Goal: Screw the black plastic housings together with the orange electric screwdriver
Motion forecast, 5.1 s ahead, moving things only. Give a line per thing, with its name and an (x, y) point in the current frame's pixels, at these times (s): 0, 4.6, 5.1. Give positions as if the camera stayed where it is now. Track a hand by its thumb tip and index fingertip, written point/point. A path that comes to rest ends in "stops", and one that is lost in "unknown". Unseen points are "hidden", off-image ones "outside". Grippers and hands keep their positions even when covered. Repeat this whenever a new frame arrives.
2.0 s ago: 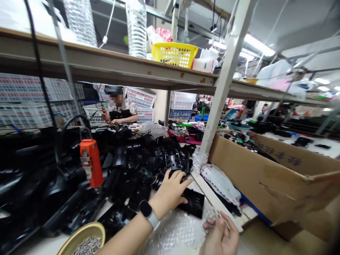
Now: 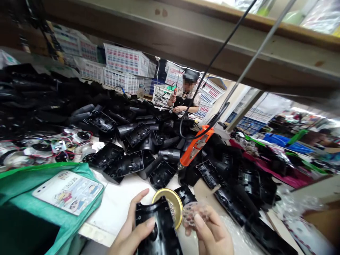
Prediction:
black plastic housing half: (158, 230) (136, 188) (136, 188)
left hand: (154, 212)/(148, 191) outside outside

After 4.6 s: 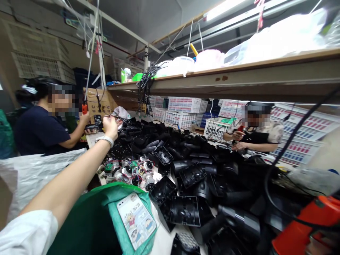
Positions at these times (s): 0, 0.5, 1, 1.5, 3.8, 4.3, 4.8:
bundled black power cord: (113, 120) (120, 95) (129, 97) (131, 100) hidden hidden hidden
white motor with wired circuit board: (149, 178) (149, 178) (149, 178) (142, 171) outside hidden hidden
left hand: (117, 111)/(117, 111) (124, 87)/(124, 91) (127, 96)/(124, 96) (132, 96)/(130, 99) unknown

